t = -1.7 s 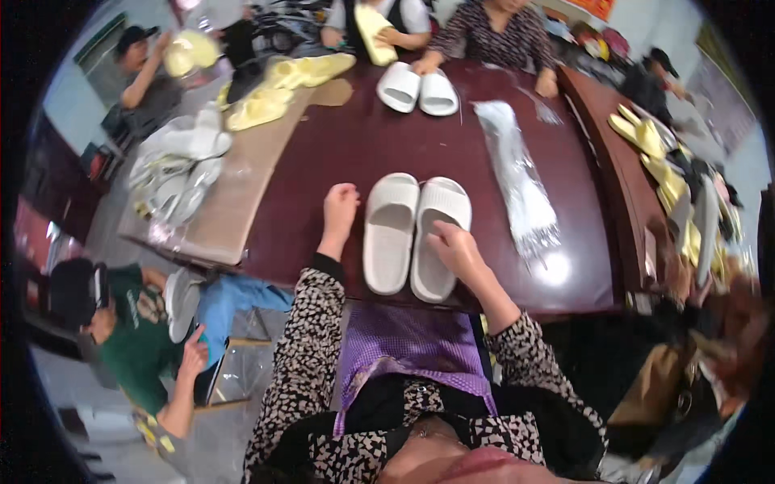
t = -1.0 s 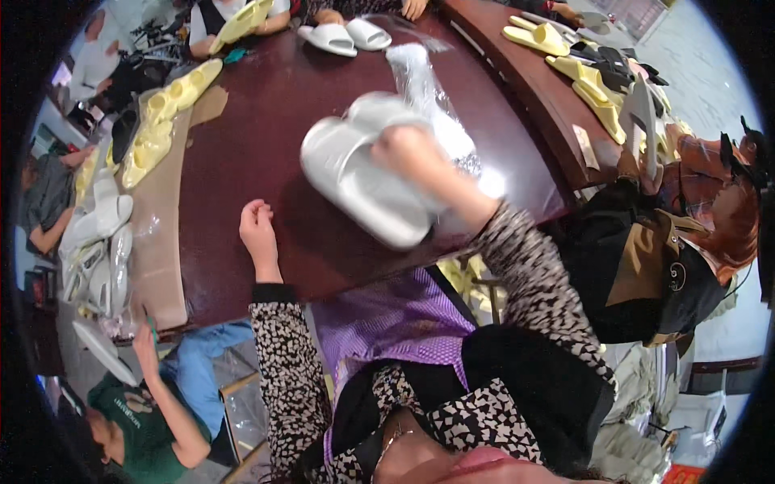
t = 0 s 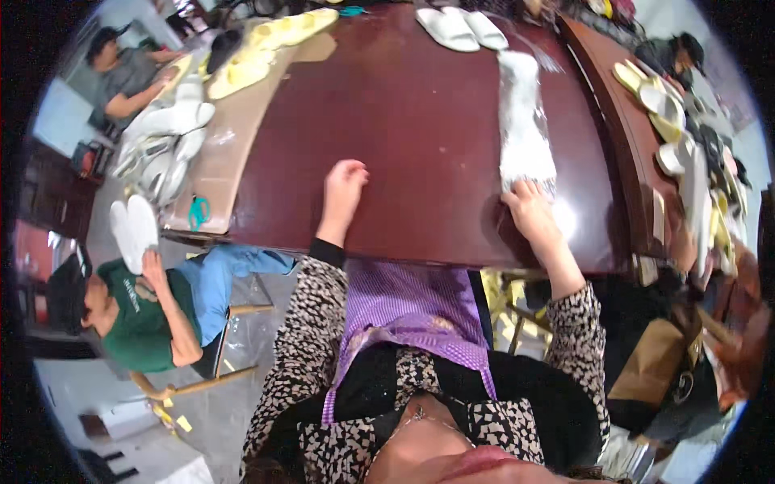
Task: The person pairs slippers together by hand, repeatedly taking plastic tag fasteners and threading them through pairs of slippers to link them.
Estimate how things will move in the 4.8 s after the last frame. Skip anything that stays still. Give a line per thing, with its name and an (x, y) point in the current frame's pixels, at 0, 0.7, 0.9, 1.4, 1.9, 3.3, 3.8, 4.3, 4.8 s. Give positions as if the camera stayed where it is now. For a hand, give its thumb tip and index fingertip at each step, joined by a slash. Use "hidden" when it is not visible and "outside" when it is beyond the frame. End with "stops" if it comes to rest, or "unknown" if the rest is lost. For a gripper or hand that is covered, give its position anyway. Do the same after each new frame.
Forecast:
thin plastic tag fastener: hidden (495, 219) (491, 212) (338, 237) (308, 239) (386, 220) (396, 220) (392, 222) (385, 230)
left hand: (361, 170)/(362, 165) (483, 220)/(490, 213) (459, 224)/(465, 220) (324, 227)/(331, 226) (302, 240)/(310, 238) (359, 249)/(352, 251) (357, 239)/(353, 238) (359, 239)/(355, 240) (353, 240)/(349, 236)
right hand: (515, 204)/(506, 196) (506, 218)/(506, 218) (522, 187)/(521, 177) (520, 157)/(524, 136) (522, 165)/(521, 145) (409, 157)/(405, 164) (407, 161)/(403, 169) stops

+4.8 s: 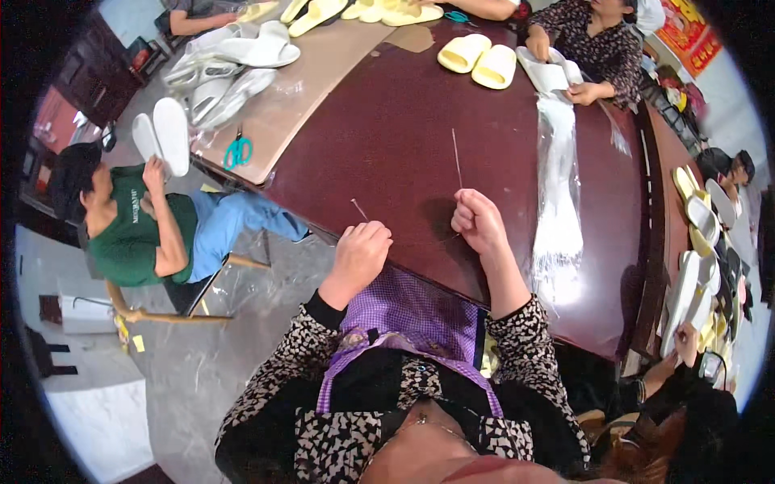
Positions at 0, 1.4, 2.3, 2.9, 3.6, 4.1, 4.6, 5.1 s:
thin plastic tag fastener: (424, 246) (473, 187) (491, 171) (485, 177) (509, 169) (535, 166) (522, 179) (522, 187)
pair of yellow slippers: (480, 60) (480, 60) (480, 60) (483, 59) (483, 82) (419, 151) (418, 158) (431, 158)
left hand: (389, 243)/(387, 237) (370, 227)/(372, 221) (465, 109)/(459, 97) (474, 73)/(466, 58) (450, 82)/(454, 77) (376, 156)/(383, 147) (415, 153)/(416, 129) (417, 151)/(414, 146)
right hand: (465, 191)/(459, 196) (478, 185)/(471, 190) (492, 171)/(487, 174) (486, 182)/(482, 184) (504, 174)/(500, 175) (533, 170)/(527, 171) stops

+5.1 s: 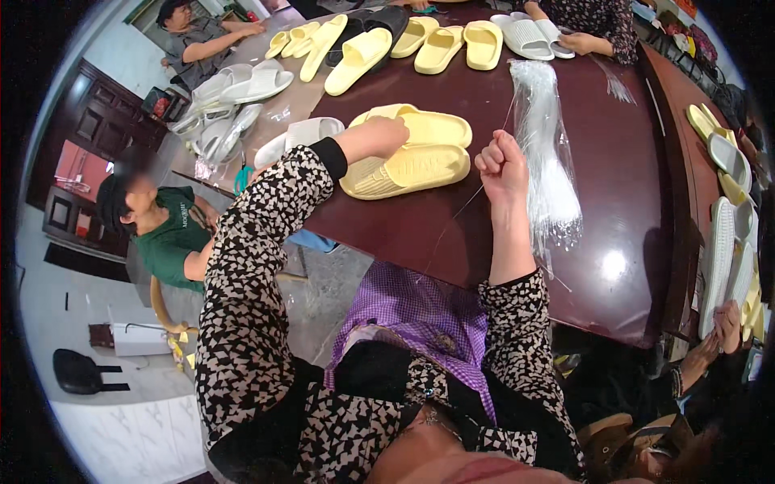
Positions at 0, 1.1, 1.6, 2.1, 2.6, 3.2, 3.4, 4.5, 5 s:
thin plastic tag fastener: (494, 157) (494, 206) (452, 211) (461, 230) (476, 153) (447, 110) (396, 123) (449, 123) (436, 126)
pair of yellow slippers: (407, 150) (416, 180) stops
left hand: (392, 146)/(390, 142) (486, 211)/(496, 208) (413, 231)/(415, 223) (423, 241)/(421, 239) (428, 186)/(429, 187) (422, 179)/(424, 176) (424, 182)/(427, 175) (440, 132)/(444, 128) (428, 123)/(433, 124)
right hand: (505, 134)/(498, 135) (503, 140)/(495, 138) (490, 148)/(485, 153) (485, 195)/(491, 197) (490, 133)/(498, 139) (457, 111)/(462, 113) (405, 123)/(405, 122) (452, 122)/(449, 120) (444, 135)/(441, 133)

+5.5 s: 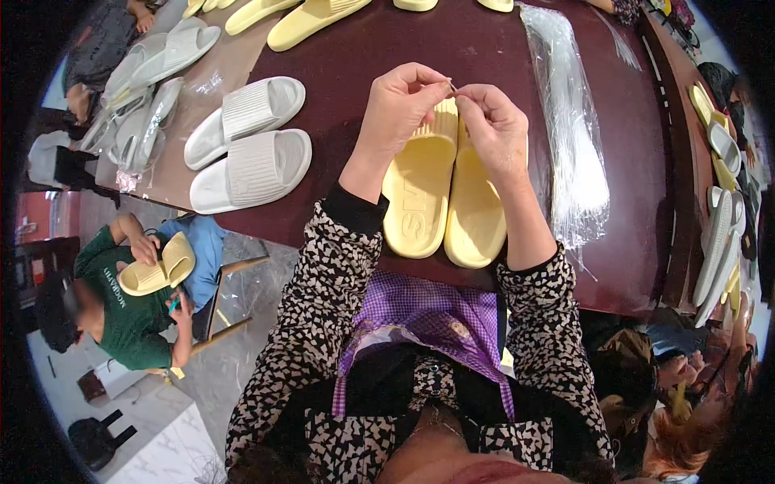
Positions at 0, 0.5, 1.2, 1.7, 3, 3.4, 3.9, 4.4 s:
thin plastic tag fastener: (453, 90) (467, 100) (461, 91) (432, 78) (437, 90) (437, 89) (438, 94) hidden
left hand: (445, 89)/(447, 89) (458, 105)/(456, 104) (453, 104)/(455, 105) (421, 81)/(425, 76) (428, 83)/(434, 84) (427, 84)/(433, 85) (430, 91)/(434, 91) (435, 96)/(441, 96)
right hand: (460, 104)/(456, 100) (477, 108)/(472, 107) (469, 96)/(464, 99) (453, 94)/(450, 86) (446, 99)/(446, 97) (446, 100)/(444, 97) (446, 102)/(444, 98) (452, 102)/(448, 97)

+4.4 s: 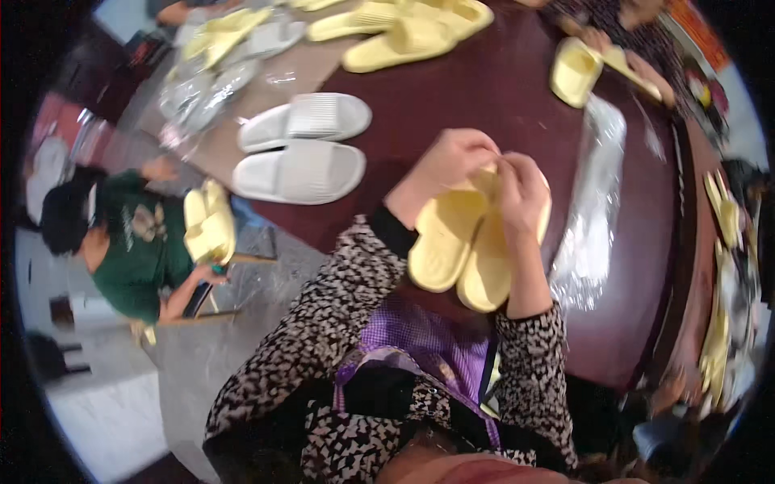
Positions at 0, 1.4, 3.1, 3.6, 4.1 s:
left hand: (494, 156)/(498, 156) (373, 244)/(376, 234) stops
right hand: (506, 165)/(503, 160) (498, 149)/(494, 139) stops

